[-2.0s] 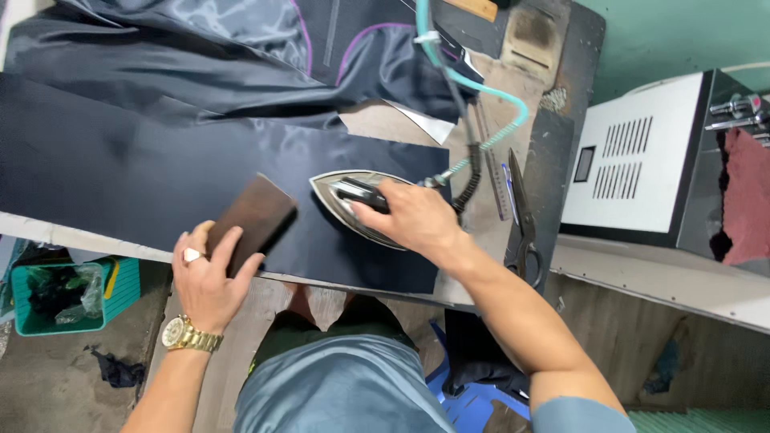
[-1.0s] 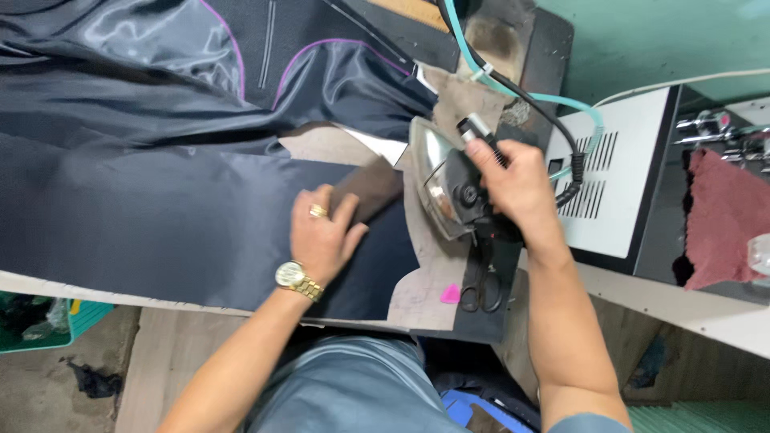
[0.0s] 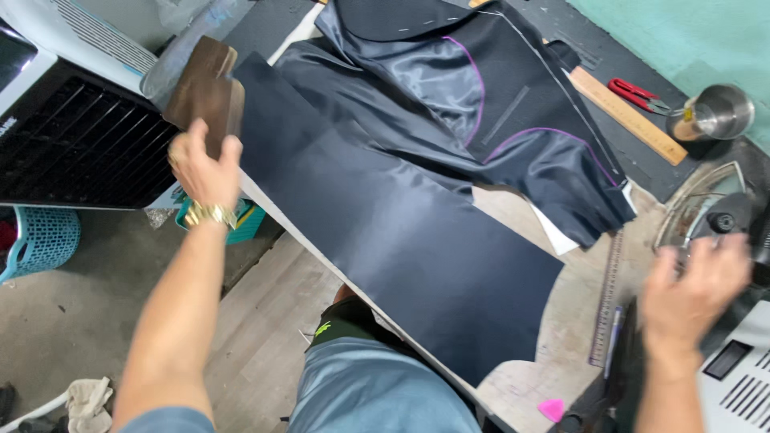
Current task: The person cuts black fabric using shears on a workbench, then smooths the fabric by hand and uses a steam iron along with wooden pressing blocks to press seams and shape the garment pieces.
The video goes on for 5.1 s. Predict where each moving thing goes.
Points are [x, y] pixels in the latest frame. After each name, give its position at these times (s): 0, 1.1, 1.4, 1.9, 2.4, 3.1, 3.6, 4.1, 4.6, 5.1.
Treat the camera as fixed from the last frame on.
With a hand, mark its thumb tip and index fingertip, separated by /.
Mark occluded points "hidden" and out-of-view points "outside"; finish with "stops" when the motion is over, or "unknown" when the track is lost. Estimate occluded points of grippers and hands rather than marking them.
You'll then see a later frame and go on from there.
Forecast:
wooden pressing block: [202, 90] [252, 59] [252, 59] [252, 59] [214, 87] [407, 173] [428, 236] [409, 287] stops
dark satin-lined garment: [421, 180] [399, 147] [393, 161] [396, 163] [398, 154] stops
left hand: [232, 142]/[203, 122] [356, 158]/[364, 131] [364, 179]/[369, 151] [336, 162]/[339, 150] [211, 97]/[183, 117] [391, 208]/[398, 181] [405, 255]/[425, 234] [410, 270]/[425, 258] [447, 171]/[456, 159] [435, 164]/[441, 145]
right hand: [670, 249]/[694, 246] [412, 260]/[429, 250] [402, 283]/[420, 272] [394, 285]/[416, 267] [397, 295]/[419, 281] [402, 286]/[422, 281] [413, 308]/[424, 306] [424, 301]/[441, 291] [483, 186]/[494, 176] [472, 188]/[489, 179]

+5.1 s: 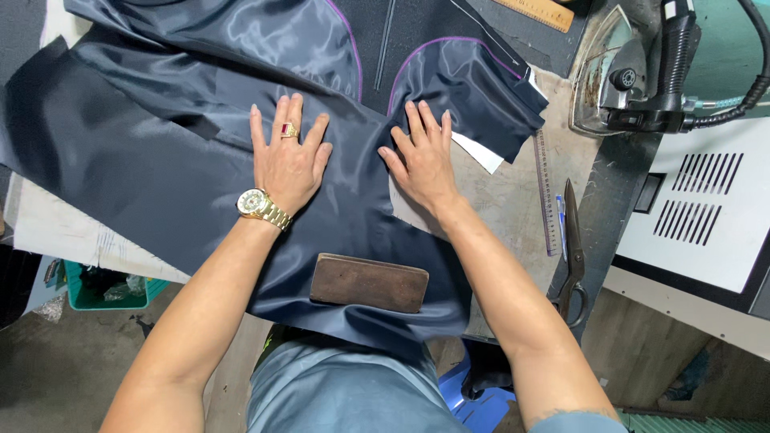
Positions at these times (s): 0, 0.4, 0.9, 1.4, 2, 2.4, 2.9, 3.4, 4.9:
steam iron: [628, 78] [628, 78] [628, 78] [628, 78] [628, 78] [630, 82] [584, 205] [379, 225] [484, 244]
wooden pressing block: outside outside hidden hidden [358, 179] [329, 165] [294, 209] [263, 225] [300, 198]
left hand: [328, 141]/[324, 115] [311, 152]/[308, 125] unknown
right hand: [380, 148]/[394, 129] [373, 148]/[389, 126] [445, 208]/[448, 201] [437, 118]/[439, 110] [592, 99]/[615, 100] [647, 100]/[667, 75] [628, 157]/[636, 180] [362, 228]/[393, 220] [480, 240]/[491, 231]

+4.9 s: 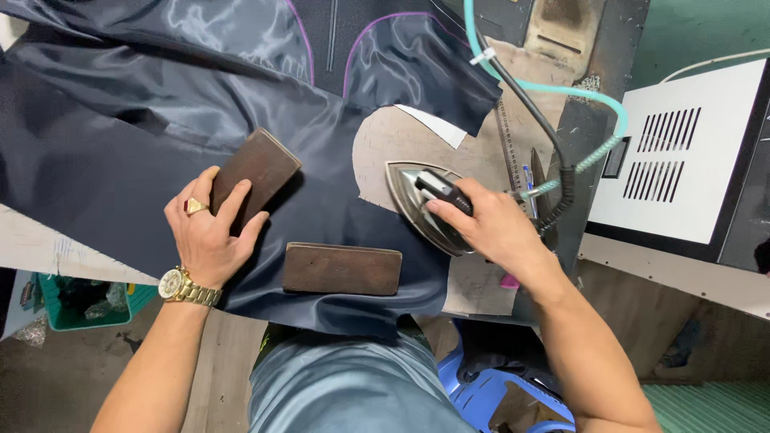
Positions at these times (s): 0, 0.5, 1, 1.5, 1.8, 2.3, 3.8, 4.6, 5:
steam iron: [436, 207] [334, 198] [392, 170] [438, 215] [410, 210] [531, 154] [574, 60] stops
wooden pressing block: [342, 269] [342, 269] [342, 269] [342, 269] [342, 269] [342, 269] [339, 270] [356, 270] outside
wooden pressing block: [250, 180] [205, 201] [304, 204] [292, 165] [296, 193] [407, 210] outside outside hidden
left hand: [264, 209]/[248, 184] [228, 227]/[208, 203] [303, 227]/[311, 203] [289, 195]/[288, 167] [287, 221]/[294, 191] [386, 231]/[411, 211] outside [327, 296]/[352, 274] outside
right hand: [432, 205]/[446, 197] [320, 222]/[348, 202] [382, 171]/[412, 167] [431, 224]/[446, 207] [400, 235]/[415, 212] [545, 124]/[554, 130] [338, 286]/[343, 267] [420, 279]/[446, 271] [372, 277]/[399, 264]

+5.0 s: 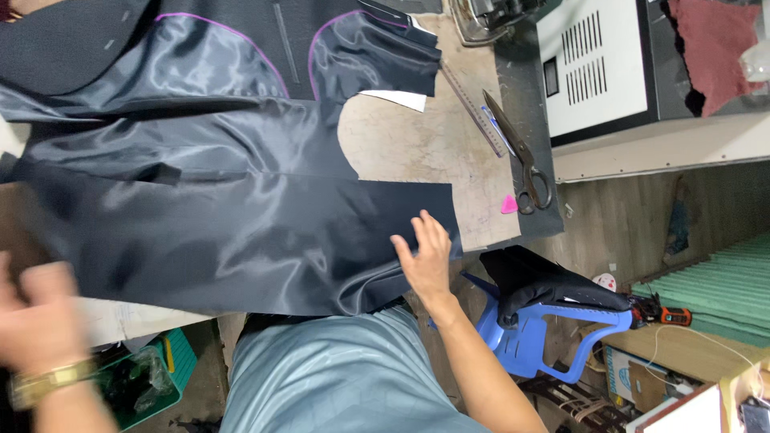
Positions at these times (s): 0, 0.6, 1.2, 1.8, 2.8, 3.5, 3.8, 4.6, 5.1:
dark satin-lined garment: [235, 162] [235, 162] [235, 162] [235, 162] [331, 225] [335, 231] stops
large black tailor's shears: [521, 154] [521, 154] [517, 158] [539, 158] [476, 183] [470, 186] [469, 185] [457, 188] [443, 187]
left hand: [49, 266]/[9, 256] [169, 218]/[155, 204] [409, 216]/[403, 211] [425, 205]/[420, 209] [441, 199]/[439, 204] stops
right hand: [395, 239]/[413, 220] [394, 251]/[407, 225] [526, 193]/[528, 177] [553, 191]/[541, 183] [509, 193]/[511, 194] [501, 203]/[500, 201] [505, 202]/[499, 200] [491, 207]/[493, 202] [477, 208]/[477, 203]

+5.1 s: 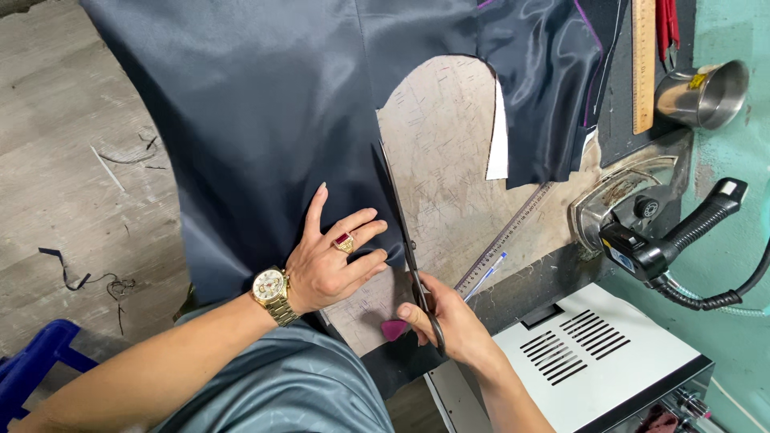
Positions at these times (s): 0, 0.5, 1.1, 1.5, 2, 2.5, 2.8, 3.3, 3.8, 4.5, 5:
dark satin-lined garment: [295, 108] [295, 110] [291, 105] [293, 104] [290, 96] [291, 95] [293, 84] outside outside outside outside
large black tailor's shears: [410, 248] [407, 247] [402, 236] [400, 236] [398, 234] [393, 241] [393, 251] [390, 260] [339, 250] [336, 208] [332, 196]
left hand: [387, 259]/[380, 254] [384, 259]/[380, 253] [378, 257]/[372, 253] [376, 258]/[371, 253] [369, 260]/[366, 255] [367, 260]/[368, 255] [365, 258]/[367, 256] [296, 16]/outside [363, 142]/[363, 118] [365, 131]/[350, 116] [363, 127]/[346, 113]
right hand: [396, 308]/[399, 302] [394, 309]/[401, 304] [383, 293]/[386, 280] [380, 295]/[385, 288] [377, 290]/[379, 282] [365, 288]/[376, 286] [360, 286]/[369, 290] [385, 322]/[366, 313] [320, 302]/[310, 277] [291, 242]/[288, 256] [284, 225]/[283, 244]

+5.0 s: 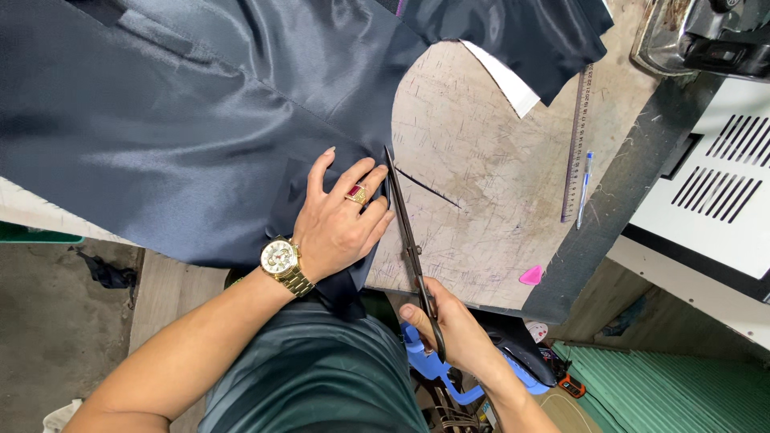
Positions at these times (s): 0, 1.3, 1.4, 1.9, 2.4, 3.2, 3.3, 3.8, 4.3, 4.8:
dark satin-lined garment: [247, 102] [249, 100] [249, 100] [249, 95] [244, 94] [241, 84] [239, 81] [240, 79] [240, 75] [242, 71]
large black tailor's shears: [411, 251] [402, 247] [401, 246] [393, 245] [388, 239] [381, 241] [380, 240] [378, 228] [372, 229] [371, 216]
left hand: [394, 206]/[375, 207] [393, 210]/[377, 205] [392, 209]/[376, 205] [390, 210]/[373, 206] [385, 209]/[367, 210] [365, 195]/[348, 201] [361, 192]/[346, 198] [362, 195]/[344, 197] [359, 191]/[338, 195] [347, 185]/[327, 192]
right hand: [400, 305]/[408, 305] [385, 300]/[394, 303] [381, 298]/[391, 302] [376, 300]/[382, 303] [364, 291]/[369, 288] [354, 290]/[361, 295] [352, 290]/[361, 293] [347, 277]/[354, 278] [337, 273]/[346, 281] [332, 263]/[340, 267]

